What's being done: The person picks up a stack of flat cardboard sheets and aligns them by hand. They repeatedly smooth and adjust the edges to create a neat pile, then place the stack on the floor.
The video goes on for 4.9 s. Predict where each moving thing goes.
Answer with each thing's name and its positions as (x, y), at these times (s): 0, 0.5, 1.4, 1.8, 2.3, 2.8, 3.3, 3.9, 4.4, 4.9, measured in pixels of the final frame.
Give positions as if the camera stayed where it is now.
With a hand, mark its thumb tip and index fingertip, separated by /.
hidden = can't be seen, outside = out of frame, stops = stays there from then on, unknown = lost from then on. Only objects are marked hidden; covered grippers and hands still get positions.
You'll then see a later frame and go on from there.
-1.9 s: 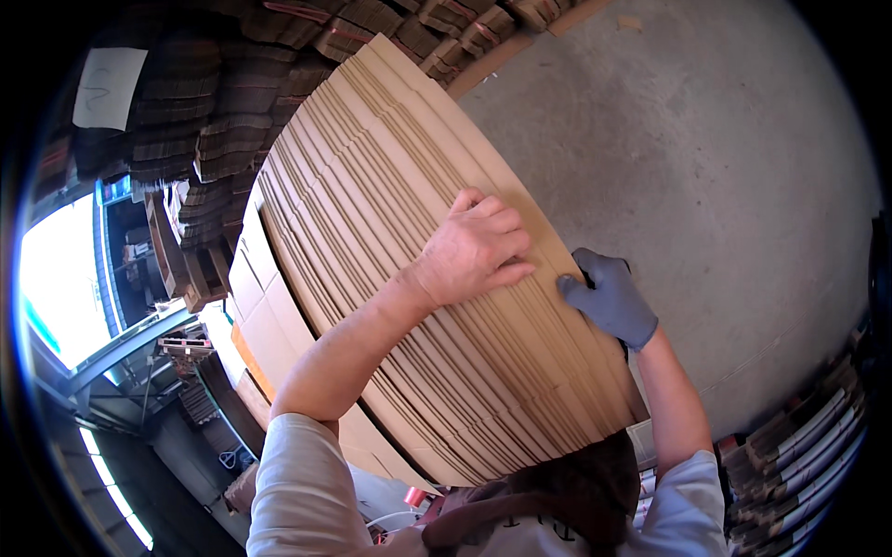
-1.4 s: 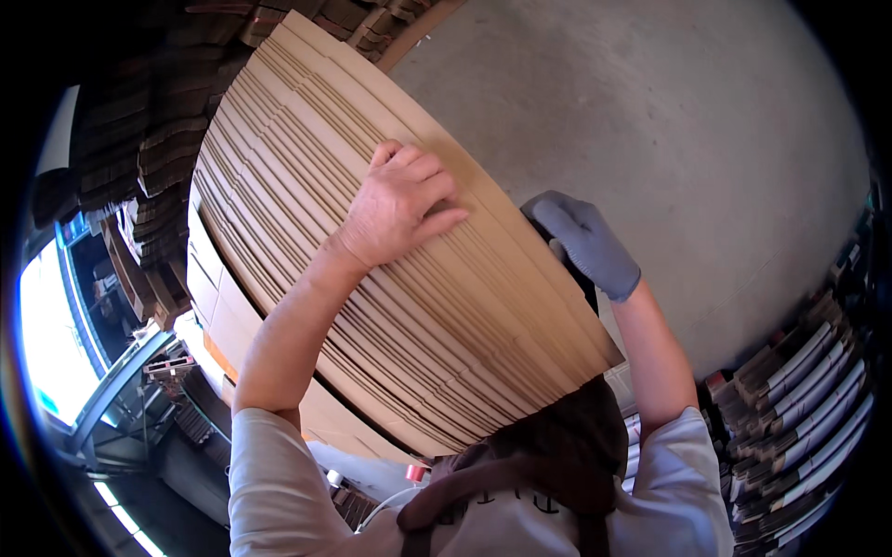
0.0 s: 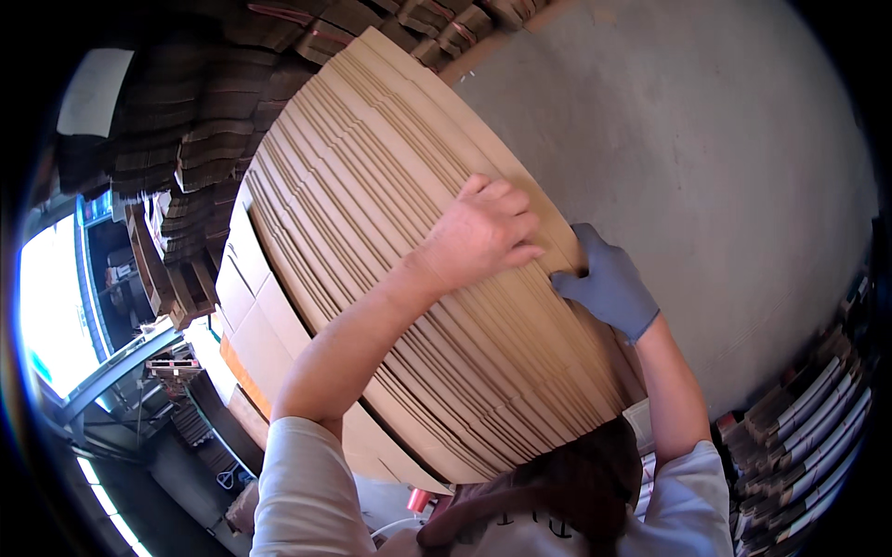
stack of flat brown cardboard sheets: (439, 253) (437, 255) (440, 249) (439, 250) (449, 257) (452, 261) (444, 261) (460, 277) (445, 273) (440, 263)
left hand: (535, 255)/(518, 242) (533, 260)/(515, 243) (528, 264)/(512, 249) (526, 265)/(510, 250) (522, 263)/(509, 247) (521, 264)/(505, 246) (524, 263)/(516, 250) (560, 321)/(560, 307) (561, 326)/(558, 312) (539, 270)/(530, 254)
right hand: (556, 276)/(568, 237) (555, 278)/(568, 241) (558, 277)/(571, 241) (561, 275)/(571, 238) (560, 273)/(570, 238) (560, 272)/(570, 233) (559, 286)/(590, 228) (596, 308)/(625, 315) (597, 308)/(621, 311) (586, 284)/(610, 272)

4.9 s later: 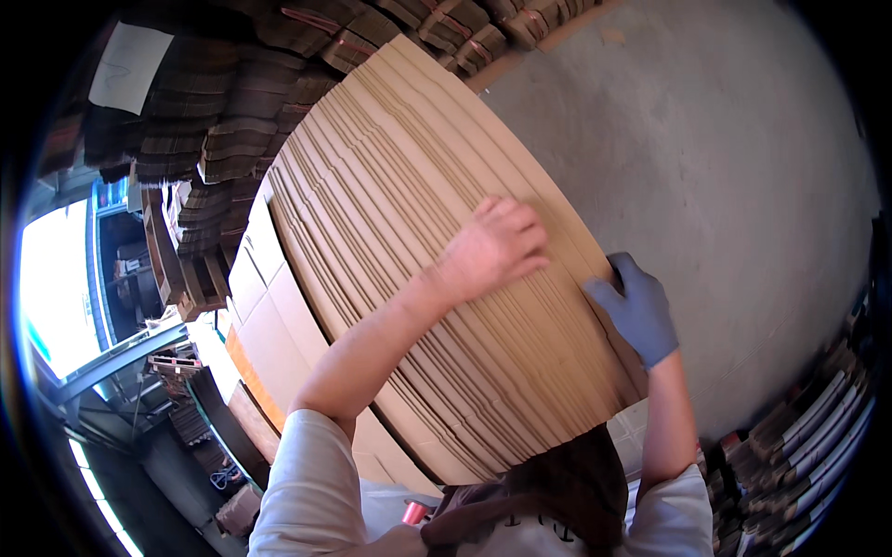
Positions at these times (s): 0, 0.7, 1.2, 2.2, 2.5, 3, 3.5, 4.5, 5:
left hand: (542, 267)/(533, 251) (528, 254)/(514, 239) (518, 256)/(511, 243) (525, 273)/(517, 252) (527, 273)/(516, 257) (529, 274)/(515, 258) (527, 277)/(513, 261) (507, 257)/(503, 243) (434, 153)/(447, 137)
right hand: (587, 282)/(610, 274) (560, 261)/(590, 252) (555, 272)/(586, 211) (548, 276)/(565, 211) (551, 282)/(568, 215) (553, 281)/(569, 213) (558, 278)/(577, 209) (575, 337)/(588, 331) (575, 334)/(589, 328)

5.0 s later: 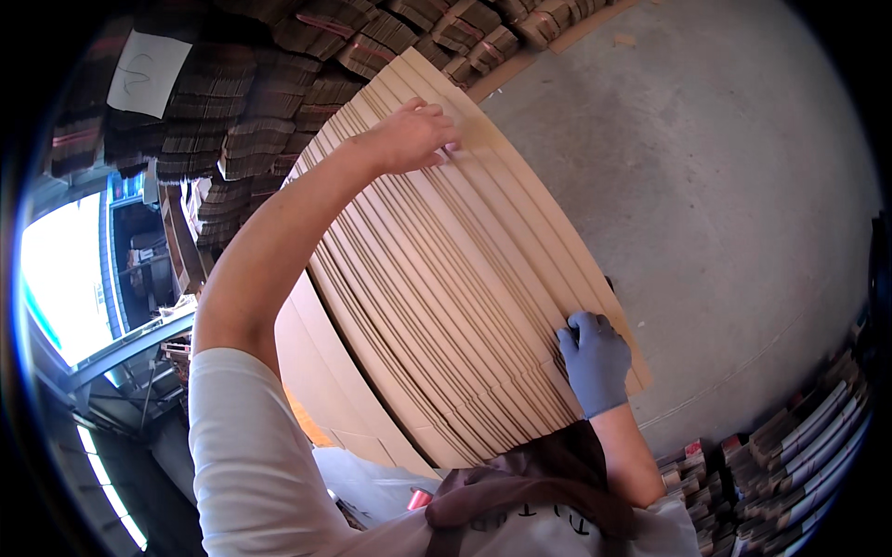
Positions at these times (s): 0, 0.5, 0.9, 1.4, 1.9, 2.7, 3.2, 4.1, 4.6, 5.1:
stack of flat brown cardboard sheets: (457, 262) (463, 257) (460, 254) (462, 250) (459, 249) (451, 252) (460, 262) (442, 249) stops
left hand: (436, 163)/(447, 149) (431, 163)/(436, 154) (434, 159)/(434, 154) (434, 157)/(435, 147) (434, 152)/(436, 142) (504, 290)/(502, 234) (506, 280)/(502, 227) (497, 220)/(481, 208) stops
right hand: (561, 330)/(574, 326) (559, 327)/(571, 329) (559, 327)/(568, 328) (561, 323)/(569, 325) (561, 320)/(569, 322) (567, 316)/(575, 317) (656, 304)/(663, 295) (523, 236)/(537, 189) stops

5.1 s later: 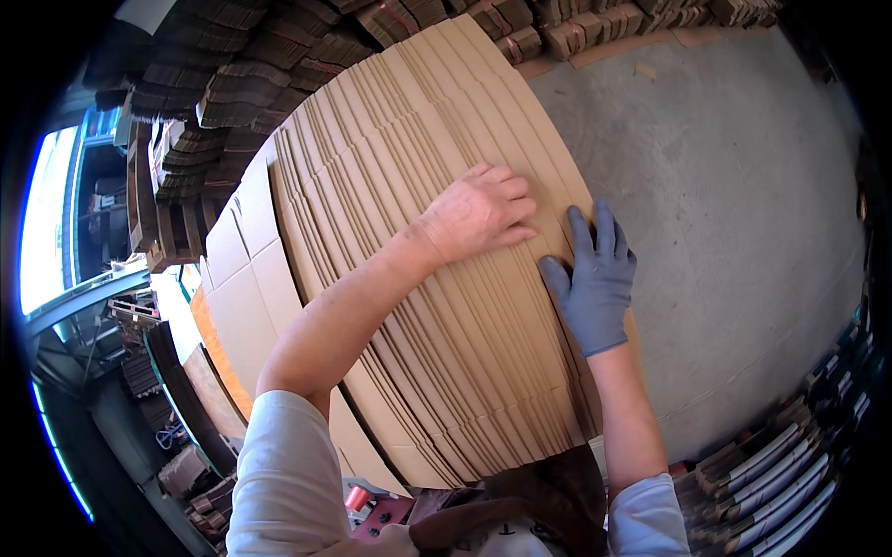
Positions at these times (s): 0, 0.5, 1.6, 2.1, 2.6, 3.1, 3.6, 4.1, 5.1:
left hand: (527, 236)/(511, 220) (525, 237)/(511, 220) (523, 235)/(510, 220) (522, 234)/(509, 220) (520, 230)/(509, 213) (523, 244)/(513, 227) (532, 276)/(521, 261) stops
right hand: (547, 260)/(575, 212) (546, 260)/(574, 212) (546, 260)/(572, 210) (544, 260)/(572, 210) (565, 247)/(584, 207) (540, 275)/(568, 225) (545, 280)/(575, 230) (546, 281)/(574, 230) (552, 279)/(580, 226)

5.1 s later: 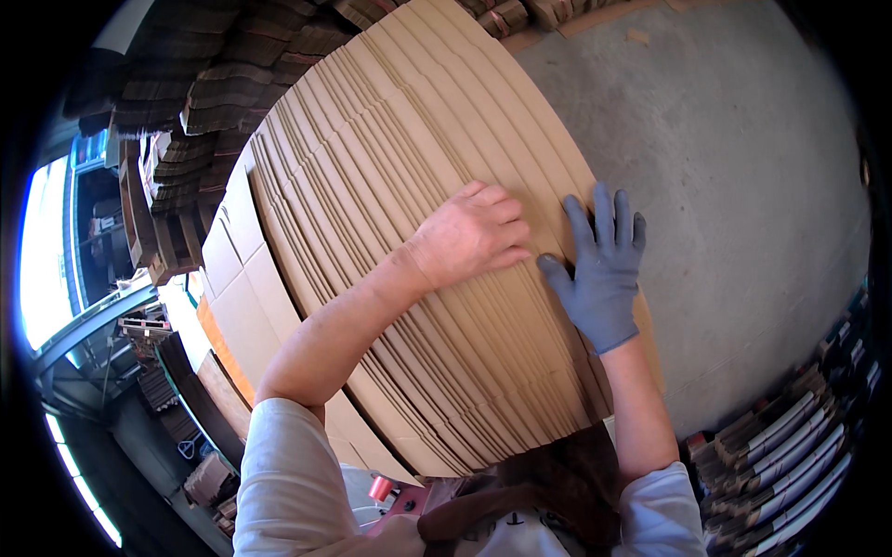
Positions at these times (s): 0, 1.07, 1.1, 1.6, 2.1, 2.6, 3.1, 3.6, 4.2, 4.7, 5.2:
stack of flat brown cardboard sheets: (446, 237) (450, 251) (448, 249) (453, 252) (462, 269) (451, 248) (455, 260) (457, 257) (453, 249) stops
left hand: (521, 258)/(509, 243) (530, 278)/(518, 262) (529, 278)/(517, 262) (527, 278)/(517, 261) (520, 274)/(515, 258) (517, 287)/(514, 274) (510, 292)/(515, 275) (517, 296)/(515, 269) stops
right hand: (547, 258)/(572, 200) (553, 294)/(581, 245) (553, 294)/(580, 244) (576, 286)/(599, 243) (568, 326)/(585, 304) (557, 311)/(578, 272) (555, 311)/(576, 271) (554, 309)/(575, 267) (557, 310)/(578, 269) (563, 308)/(584, 268) (567, 306)/(587, 268)

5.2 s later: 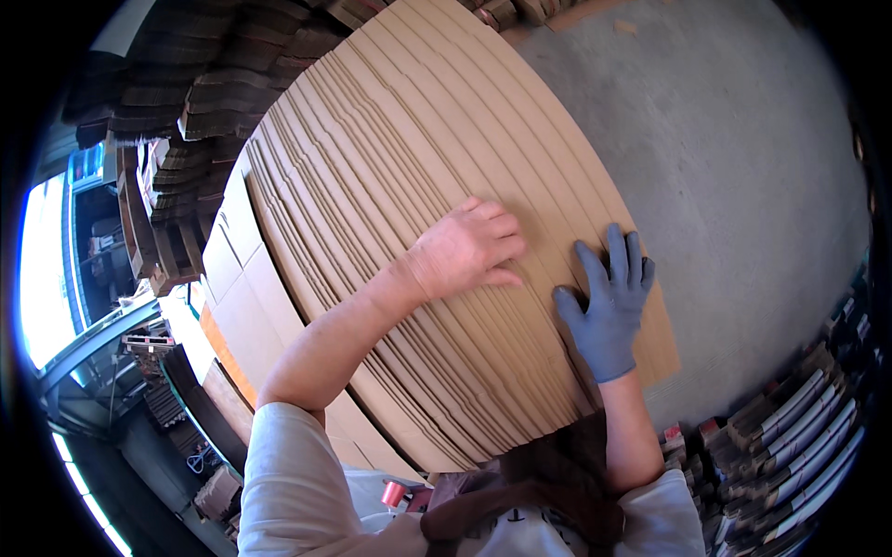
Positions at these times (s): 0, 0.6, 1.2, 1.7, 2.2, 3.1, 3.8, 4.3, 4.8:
stack of flat brown cardboard sheets: (449, 231) (466, 255) (456, 246) (447, 237) (449, 238) (458, 242) (457, 246) (460, 263) (454, 272)
left hand: (513, 287)/(511, 256) (510, 282)/(503, 255) (511, 287)/(503, 260) (513, 289)/(507, 261) (514, 289)/(505, 264) (513, 291)/(507, 265) (511, 290)/(504, 264) (482, 304)/(484, 282) (503, 326)/(505, 301)
right hand: (565, 289)/(582, 249) (558, 291)/(583, 247) (547, 295)/(572, 244) (550, 298)/(576, 245) (552, 298)/(576, 245) (565, 294)/(589, 241) (563, 290)/(590, 239) (528, 315)/(552, 266) (537, 313)/(551, 266)

